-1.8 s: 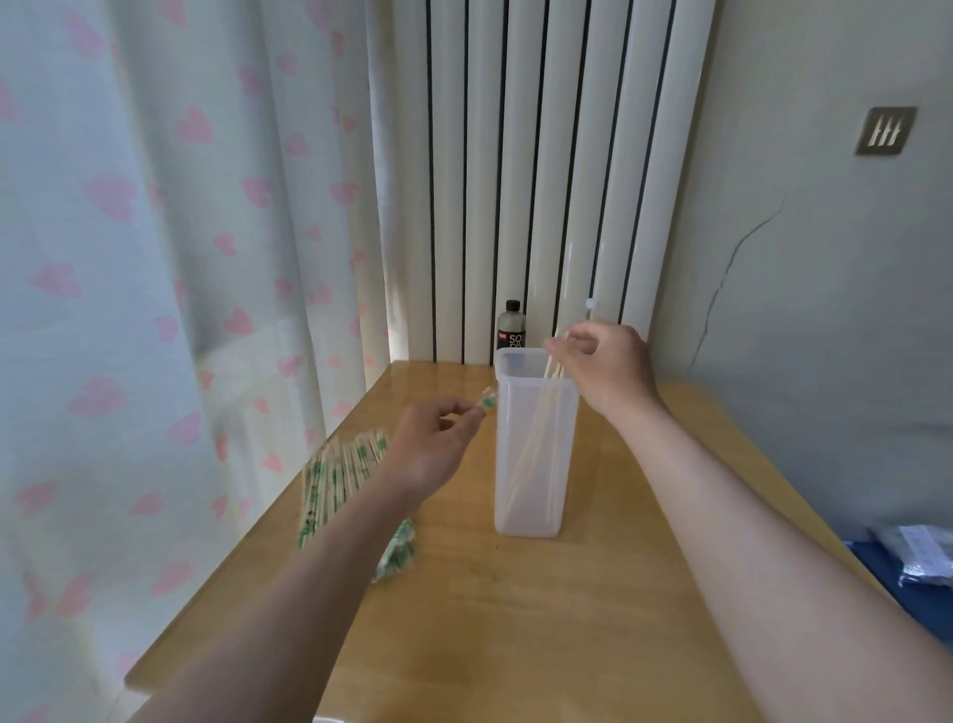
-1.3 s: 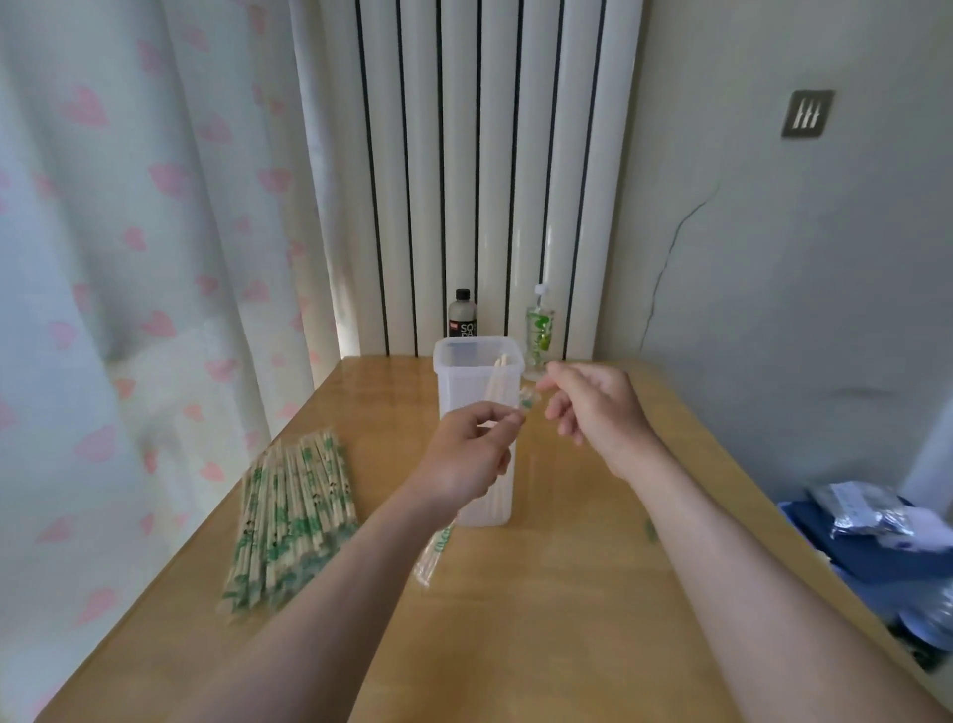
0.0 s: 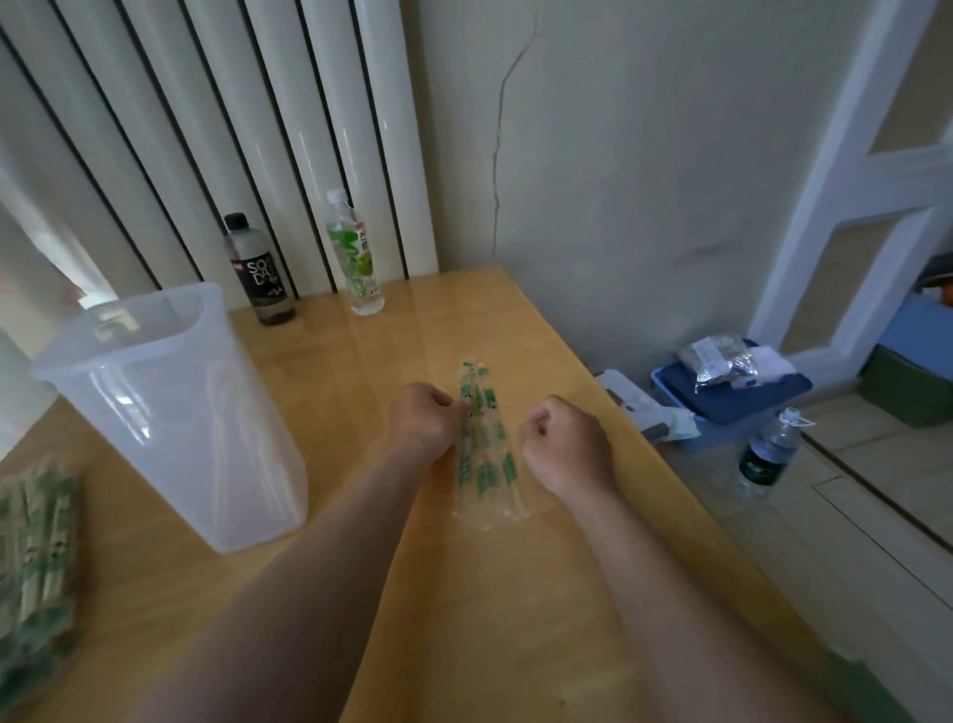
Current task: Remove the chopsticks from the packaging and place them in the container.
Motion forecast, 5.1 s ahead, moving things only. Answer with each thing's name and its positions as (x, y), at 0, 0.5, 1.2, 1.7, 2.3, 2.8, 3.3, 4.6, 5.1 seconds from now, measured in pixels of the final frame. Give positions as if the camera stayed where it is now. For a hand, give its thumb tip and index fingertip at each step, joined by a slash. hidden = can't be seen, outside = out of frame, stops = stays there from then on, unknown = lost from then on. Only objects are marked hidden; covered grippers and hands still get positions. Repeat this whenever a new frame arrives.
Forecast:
pair of wooden chopsticks: hidden hidden hidden hidden hidden outside outside (12, 497) (81, 496)
clear green-printed chopstick wrapper: hidden hidden hidden hidden hidden outside outside (18, 528) (61, 516)
left hand: (471, 391)/(457, 410) (430, 419)/(434, 430) (113, 571)/(132, 587) outside/(12, 574) (74, 594)/(55, 596) outside outside (73, 413)/(79, 446) (137, 466)/(150, 487)
right hand: (533, 420)/(530, 429) (530, 421)/(526, 426) (168, 566)/(197, 591) (117, 597)/(107, 637) (127, 597)/(116, 635) (130, 596)/(110, 637) (78, 528)/(92, 460) (98, 465)/(110, 490) (225, 355)/(217, 357)

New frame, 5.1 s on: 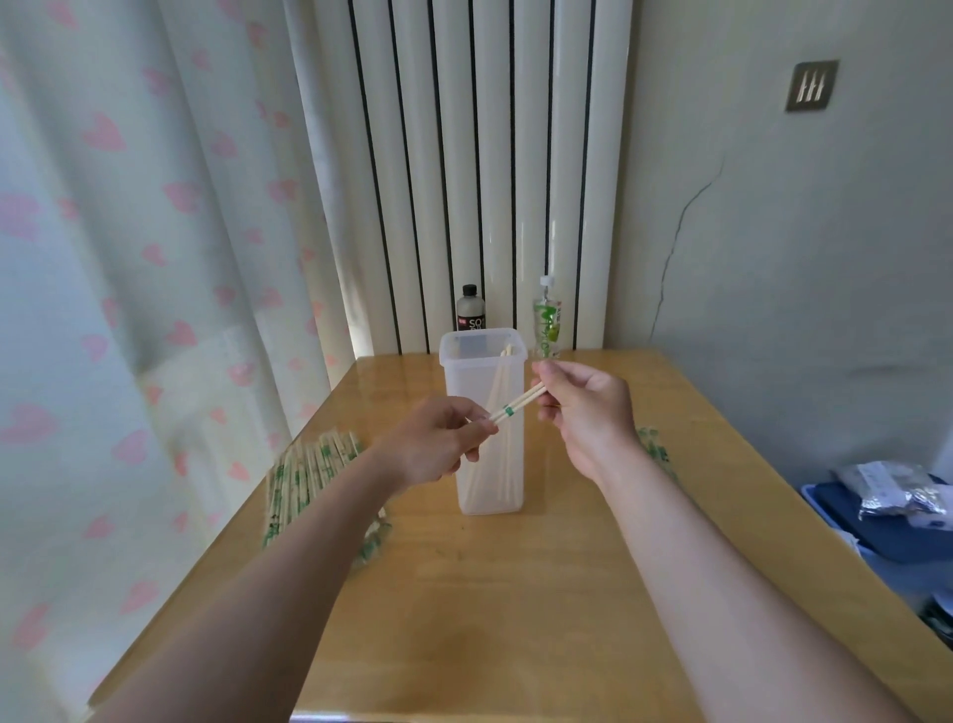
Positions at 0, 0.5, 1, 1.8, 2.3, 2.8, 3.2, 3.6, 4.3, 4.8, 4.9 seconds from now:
pair of wooden chopsticks: (469, 431) (486, 416) (540, 335) (475, 419) hidden hidden hidden hidden hidden hidden hidden
clear green-printed chopstick wrapper: (451, 441) (434, 446) (363, 366) (406, 396) (499, 468) (617, 460) (641, 472) (638, 480) hidden hidden hidden
left hand: (491, 423)/(492, 438) (469, 425)/(475, 438) (387, 353)/(395, 364) (414, 378)/(426, 381) (546, 391)/(558, 388) (621, 441)/(621, 452) (651, 450)/(640, 459) (623, 448)/(626, 464) (544, 482)/(547, 495) (348, 496)/(357, 504) (324, 498)/(332, 503)
right hand: (539, 371)/(533, 371) (547, 365)/(543, 368) (606, 318)/(604, 323) (505, 316)/(498, 316) (554, 363)/(554, 381) (714, 435)/(711, 454) (714, 472)/(713, 482) (714, 474)/(713, 481) (627, 463)/(627, 479) (414, 517)/(422, 540) (416, 519)/(421, 540)

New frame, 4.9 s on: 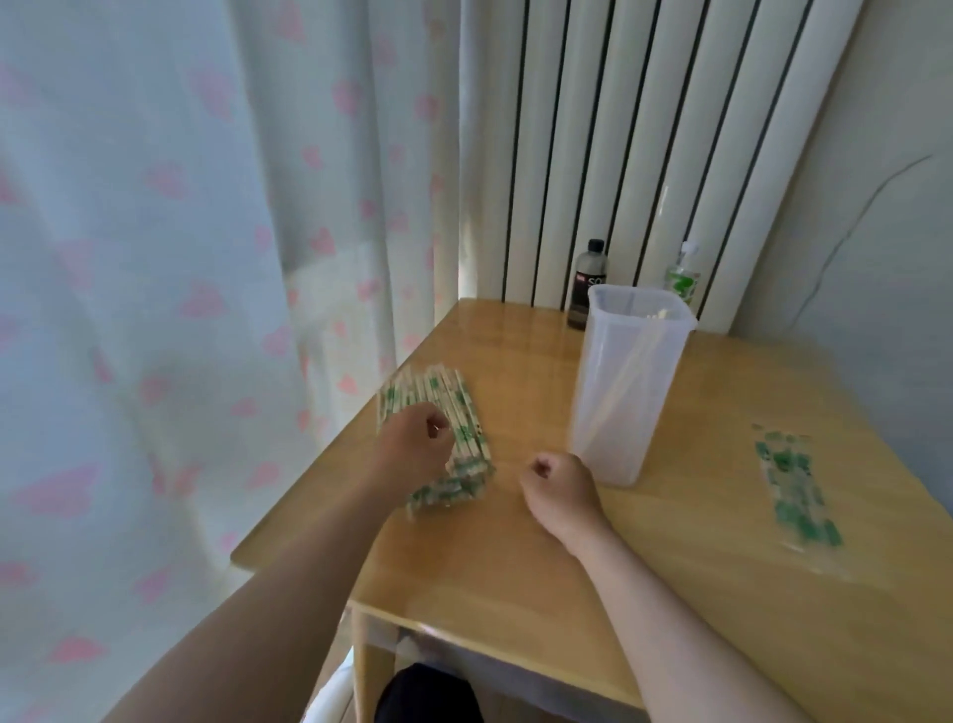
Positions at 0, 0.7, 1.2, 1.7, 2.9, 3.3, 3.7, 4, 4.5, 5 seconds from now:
pair of wooden chopsticks: hidden hidden hidden hidden (559, 413) (589, 400) (672, 389) (652, 394) (669, 382) (662, 386)
clear green-printed chopstick wrapper: hidden hidden hidden hidden (559, 413) (589, 400) (678, 388) (652, 394) (652, 384) (646, 391)
left hand: (441, 429)/(447, 436) (443, 444)/(419, 451) (455, 442)/(423, 447) (443, 449)/(420, 445) (552, 403)/(554, 403) (586, 389)/(592, 404) (590, 411)/(588, 427) (588, 406)/(593, 418) (566, 403)/(572, 419) (573, 409)/(566, 393)
right hand: (525, 471)/(528, 493) (532, 478)/(528, 495) (531, 479)/(528, 494) (532, 479)/(527, 495) (553, 413)/(555, 384) (599, 393)/(603, 399) (714, 374)/(718, 375) (669, 387)/(673, 388) (675, 378)/(676, 379) (652, 385)/(651, 387)

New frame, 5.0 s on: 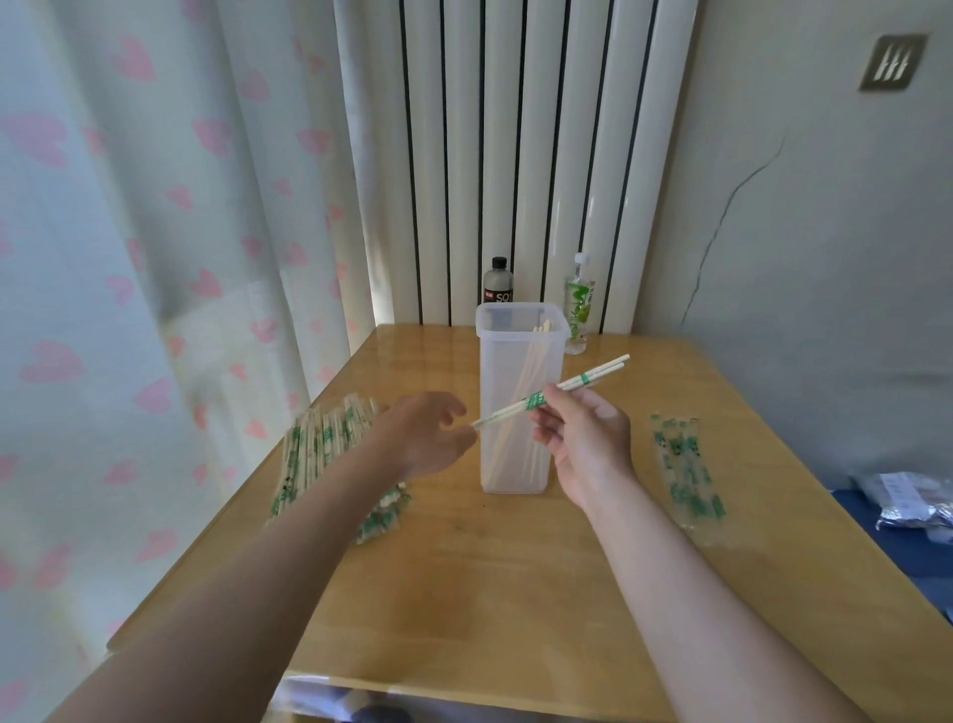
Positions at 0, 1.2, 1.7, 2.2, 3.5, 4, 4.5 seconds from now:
pair of wooden chopsticks: (549, 394) (559, 393) (590, 283) (518, 390) hidden hidden hidden
clear green-printed chopstick wrapper: (536, 400) (480, 408) (419, 323) (444, 332) (679, 468) (681, 473) hidden
left hand: (471, 425)/(467, 411) (464, 404)/(477, 405) (422, 323)/(434, 331) (441, 335)/(458, 342) (668, 443)/(668, 441) (655, 438)/(658, 446) (607, 444)/(609, 456)
right hand: (541, 393)/(540, 395) (647, 375)/(652, 370) (700, 262)/(704, 257) (553, 290)/(545, 290) (756, 493)/(746, 490) (755, 491)/(746, 481) (650, 465)/(638, 481)

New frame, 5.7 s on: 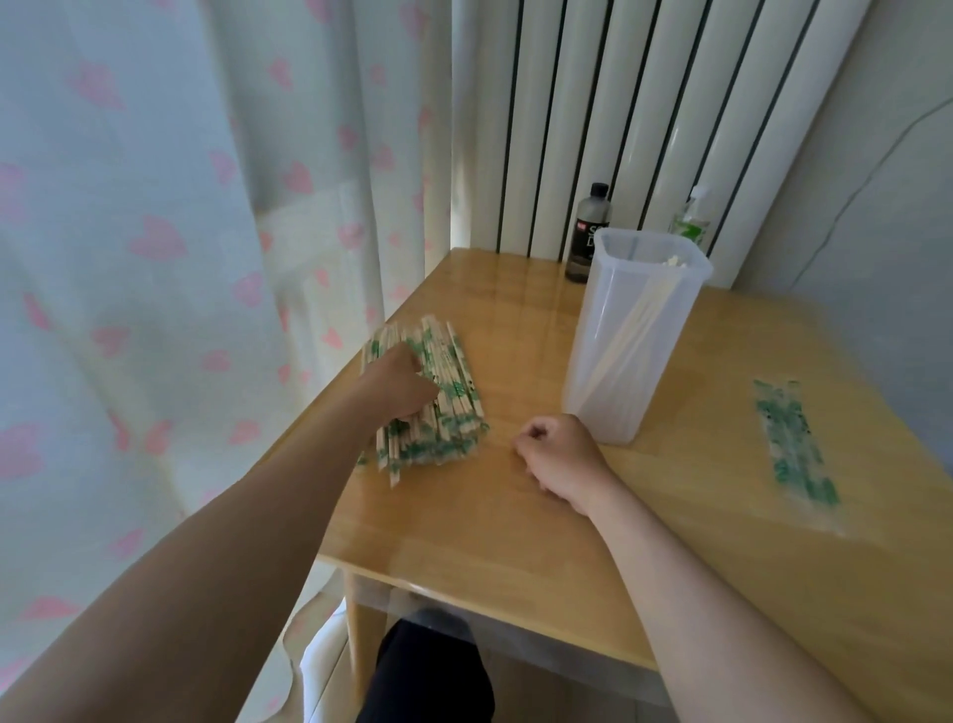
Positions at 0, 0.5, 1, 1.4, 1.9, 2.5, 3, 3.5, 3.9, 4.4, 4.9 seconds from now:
pair of wooden chopsticks: hidden (513, 337) (614, 349) (639, 331) (625, 382) (694, 353) (776, 265) (654, 297) hidden hidden hidden
clear green-printed chopstick wrapper: hidden (512, 337) (612, 349) (628, 345) (598, 392) (597, 366) (553, 252) (548, 281) (543, 347) (724, 435) (766, 417)
left hand: (421, 390)/(422, 390) (547, 314)/(541, 326) (646, 306)/(632, 325) (660, 316)/(628, 338) (653, 371)/(647, 389) (628, 365)/(621, 379) (579, 251)/(577, 274) (562, 268)/(564, 292) (597, 284)/(606, 289) (752, 412)/(769, 398) (769, 414)/(764, 403)
right hand: (524, 438)/(517, 454) (528, 417)/(522, 401) (589, 388)/(588, 408) (616, 365)/(608, 372) (737, 322)/(717, 311) (770, 342)/(758, 336) (872, 263)/(863, 266) (707, 206)/(718, 189) (772, 222)/(742, 244) (891, 456)/(882, 465) (867, 477)/(857, 474)

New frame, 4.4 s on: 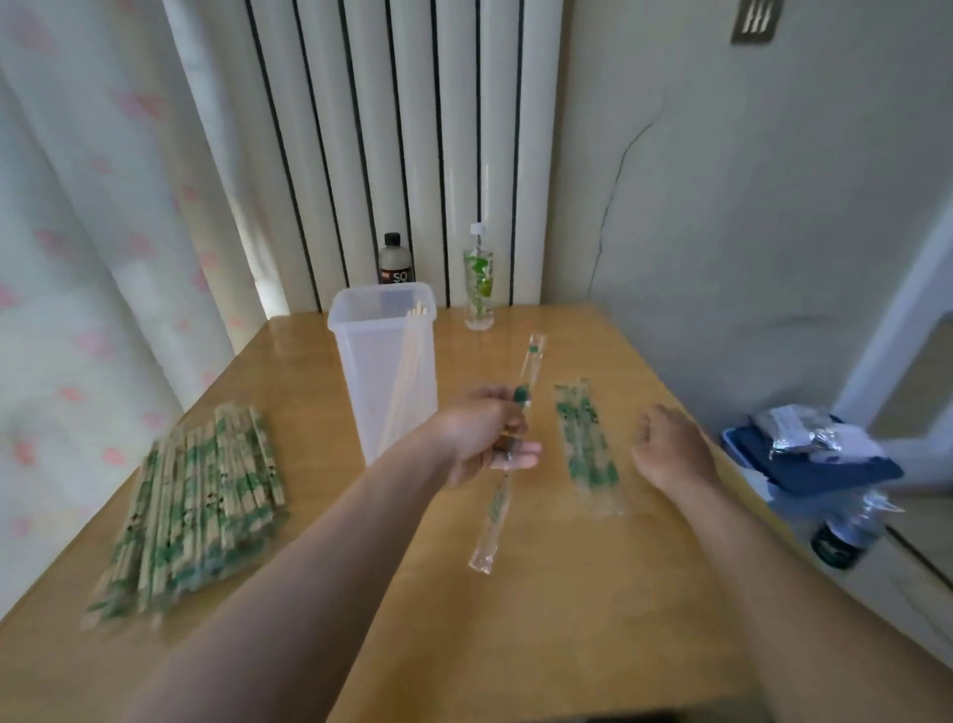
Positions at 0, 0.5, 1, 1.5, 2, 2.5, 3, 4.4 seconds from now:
clear green-printed chopstick wrapper: (508, 453) (563, 418) (550, 453) (544, 457) (548, 457) (556, 450) stops
left hand: (519, 427)/(531, 410) (563, 415)/(555, 407) (563, 404)/(564, 412) (574, 419)/(560, 405) (555, 405)/(562, 403) (492, 437)/(493, 453) (260, 481)/(259, 476) (241, 507)/(247, 483)
right hand: (649, 427)/(646, 437) (642, 450)/(638, 448) (642, 452)/(639, 447) (641, 451)/(638, 446) (640, 450)/(638, 443) (594, 421)/(591, 429) (318, 485)/(308, 497) (276, 452)/(250, 462)

